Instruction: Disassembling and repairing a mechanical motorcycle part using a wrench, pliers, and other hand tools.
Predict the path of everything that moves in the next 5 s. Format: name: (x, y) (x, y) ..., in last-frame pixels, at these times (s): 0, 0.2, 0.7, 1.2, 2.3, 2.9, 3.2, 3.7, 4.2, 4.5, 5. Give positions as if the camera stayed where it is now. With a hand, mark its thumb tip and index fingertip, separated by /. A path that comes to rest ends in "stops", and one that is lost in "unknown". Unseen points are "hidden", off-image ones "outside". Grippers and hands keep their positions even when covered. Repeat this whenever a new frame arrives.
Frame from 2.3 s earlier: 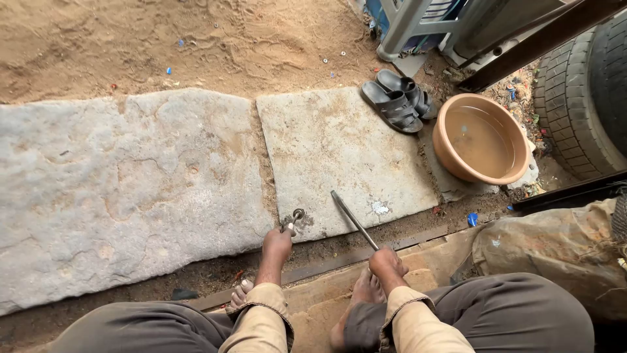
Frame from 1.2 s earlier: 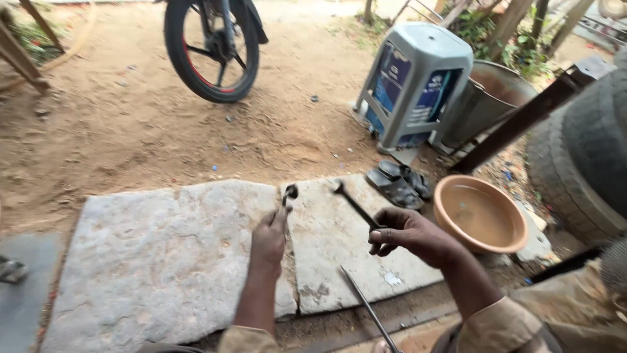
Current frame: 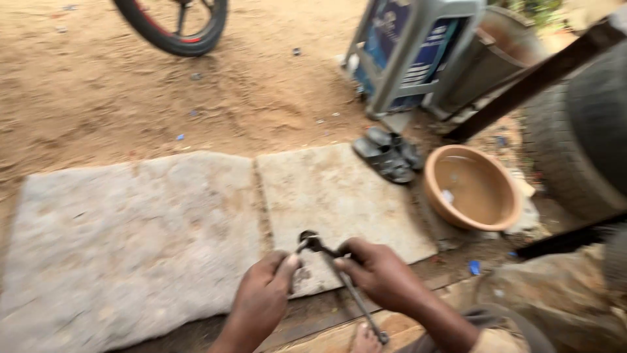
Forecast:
bent metal valve stem with round base: (299, 250) (294, 259) (316, 270) (311, 273) (303, 273) (295, 284) (297, 287) stops
dark open-ended wrench: (335, 255) (327, 258) (342, 257) (341, 263) (319, 274) (310, 286) stops
left hand: (294, 258)/(303, 271) (289, 262)/(291, 275) (310, 271)/(313, 300) (305, 274)/(308, 307) (289, 277)/(288, 279) (286, 287)/(286, 285) (290, 288)/(289, 289) (294, 287)/(289, 289) (300, 288)/(290, 298) stops
right hand: (334, 263)/(340, 264) (330, 264)/(335, 265) (334, 262)/(347, 259) (328, 272)/(355, 269) (319, 273)/(335, 276) (313, 289)/(320, 290) (313, 289)/(322, 291) (319, 285)/(325, 293) (313, 285)/(325, 286) stops

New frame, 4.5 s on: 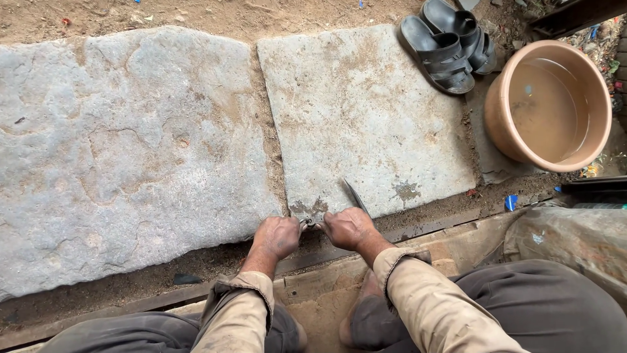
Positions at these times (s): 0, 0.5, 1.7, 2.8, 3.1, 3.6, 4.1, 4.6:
bent metal valve stem with round base: (304, 224) (303, 224) (300, 208) (306, 243) (315, 240) (328, 250) (321, 247) (309, 231)
dark open-ended wrench: (317, 224) (319, 225) (319, 211) (356, 235) stops
left hand: (293, 227)/(290, 232) (297, 225)/(289, 233) (297, 211)/(293, 219) (295, 247)/(322, 266) (311, 253)/(328, 268) (328, 274)/(326, 272) (321, 270)/(318, 267) (300, 250)/(315, 245)
right hand: (319, 224)/(335, 224) (320, 223)/(336, 222) (314, 213)/(326, 213) (351, 232)/(343, 229) (353, 228)/(342, 226) (356, 226)/(342, 227) (352, 229)/(339, 228) (356, 232)/(338, 226)

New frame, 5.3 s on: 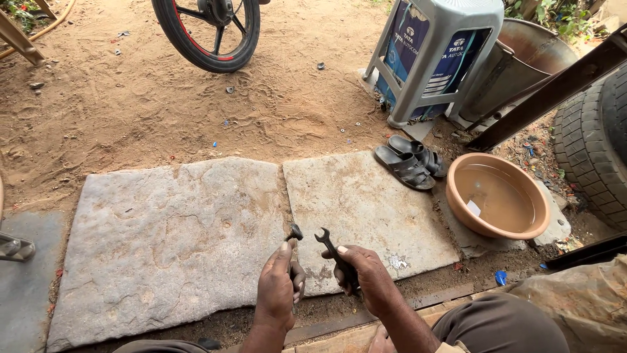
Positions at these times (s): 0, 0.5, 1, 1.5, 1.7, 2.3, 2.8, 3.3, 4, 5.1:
bent metal valve stem with round base: (289, 239) (296, 247) (306, 250) (297, 255) (295, 269) (302, 275) (299, 282) (291, 272) (286, 272) (297, 266)
dark open-ended wrench: (338, 257) (318, 265) (326, 260) (322, 266) (326, 268) (325, 274) (313, 281) (305, 287) (299, 292) (293, 286)
left hand: (285, 247)/(299, 244) (290, 248)/(305, 248) (302, 251)/(318, 251) (299, 255)/(303, 243) (293, 252)/(304, 249) (299, 252)/(316, 249) (290, 254)/(310, 256) (291, 245)/(296, 264) (284, 248)/(287, 269) (246, 236)/(289, 260)
right hand: (343, 249)/(327, 256) (317, 265)/(314, 270) (324, 259)/(318, 258) (322, 264)/(317, 265) (327, 262)/(322, 265) (322, 270)/(320, 271) (312, 282)/(312, 282) (305, 296)/(306, 294) (293, 312)/(289, 285) (294, 308)/(291, 288)

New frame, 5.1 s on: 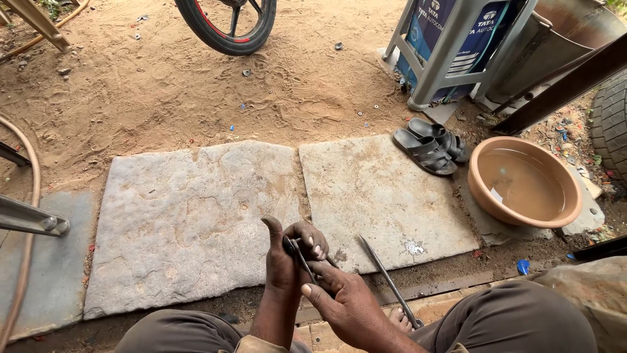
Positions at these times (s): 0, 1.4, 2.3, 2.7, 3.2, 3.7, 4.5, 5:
bent metal valve stem with round base: (312, 250) (322, 244) (333, 232) (329, 234) (327, 229) (324, 231) (317, 239) (315, 240)
dark open-ended wrench: (308, 270) (311, 271) (317, 267) (315, 266) (320, 262) (322, 262) (319, 273) (319, 273)
left hand: (262, 219)/(304, 244) (278, 225)/(312, 243) (280, 218)/(321, 219) (281, 219)/(316, 222) (279, 221)/(314, 222) (322, 235)/(321, 220) (317, 228)/(317, 228) (319, 228)/(315, 230)
right hand: (308, 290)/(307, 271) (307, 286)/(307, 257) (311, 275)/(312, 247) (309, 280)/(311, 246) (314, 275)/(311, 242) (316, 272)/(313, 247) (314, 291)/(327, 239) (315, 290)/(324, 236)

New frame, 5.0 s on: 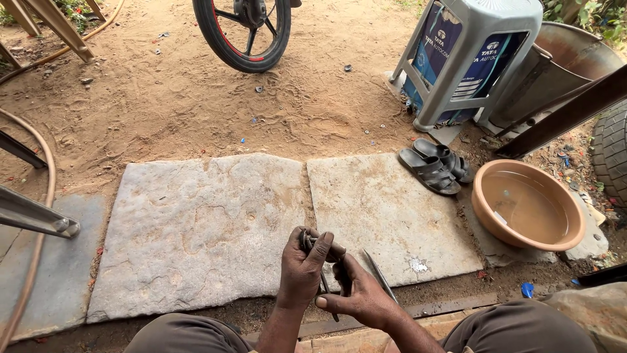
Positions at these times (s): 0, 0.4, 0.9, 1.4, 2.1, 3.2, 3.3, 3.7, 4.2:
bent metal valve stem with round base: (321, 249) (320, 249) (319, 249) (329, 245) (332, 249) (340, 248) stops
dark open-ended wrench: (324, 282) (324, 283) (324, 283) (318, 272) (316, 273) (322, 268) stops
left hand: (327, 237)/(322, 239) (327, 236)/(321, 241) (325, 235)/(319, 239) (318, 228)/(320, 238) (319, 241)/(324, 230) stops
right hand: (320, 299)/(330, 247) (320, 300)/(328, 245) (317, 298)/(326, 245) (342, 260)/(338, 271) (340, 269)/(334, 261) (348, 254)/(339, 256) (347, 255)/(338, 256) (345, 258)/(340, 255) (349, 258)/(343, 253)

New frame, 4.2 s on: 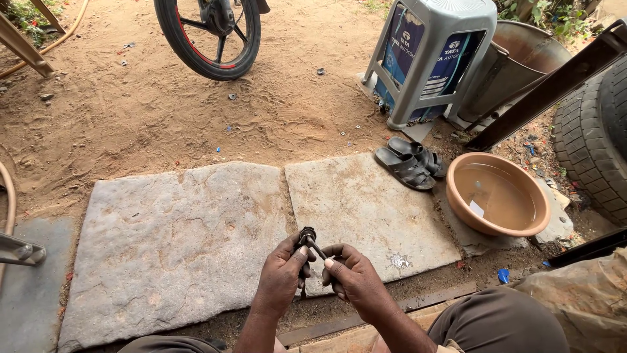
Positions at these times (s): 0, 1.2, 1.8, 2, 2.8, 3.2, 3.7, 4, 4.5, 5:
left hand: (304, 250)/(306, 233) (303, 249)/(306, 235) (306, 249)/(297, 223) (308, 248)/(302, 225) (311, 247)/(311, 229) (309, 249)/(311, 234) (298, 247)/(303, 238) (296, 246)/(301, 235) (296, 246)/(295, 240) (296, 244)/(303, 242)

